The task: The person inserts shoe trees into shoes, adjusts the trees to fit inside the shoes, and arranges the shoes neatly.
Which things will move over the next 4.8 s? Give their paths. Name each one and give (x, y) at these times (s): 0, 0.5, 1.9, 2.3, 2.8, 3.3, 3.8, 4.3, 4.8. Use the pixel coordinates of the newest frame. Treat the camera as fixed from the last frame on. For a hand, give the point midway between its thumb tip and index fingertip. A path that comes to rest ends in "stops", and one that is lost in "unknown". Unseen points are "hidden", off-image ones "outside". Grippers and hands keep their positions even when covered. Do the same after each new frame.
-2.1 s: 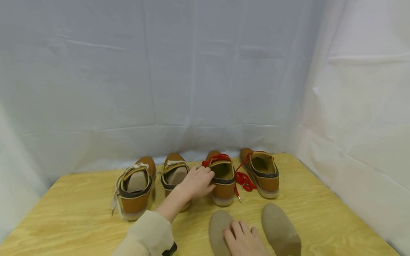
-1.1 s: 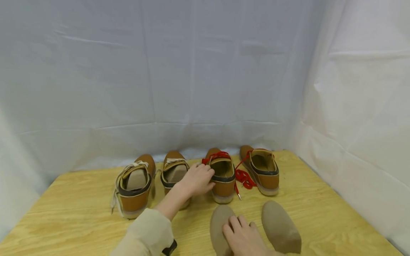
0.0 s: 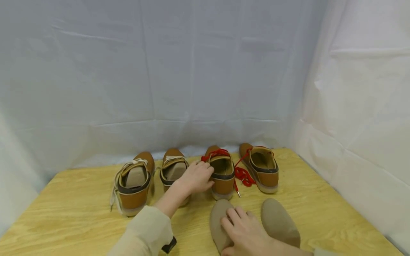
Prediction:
beige foam shoe tree: (223, 226) (222, 226) (223, 226) (224, 225) (223, 222) (222, 222) (222, 221) (230, 206) (236, 187)
right hand: (218, 235) (218, 236) (219, 236) (221, 231) (216, 227) (218, 228) (220, 226) (227, 211) (234, 189)

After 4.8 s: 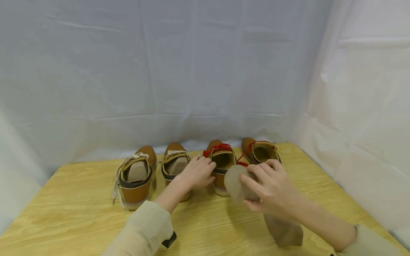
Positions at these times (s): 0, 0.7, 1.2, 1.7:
beige foam shoe tree: (239, 183) (240, 167) (236, 166) (230, 166)
right hand: (237, 185) (237, 167) (233, 165) (227, 166)

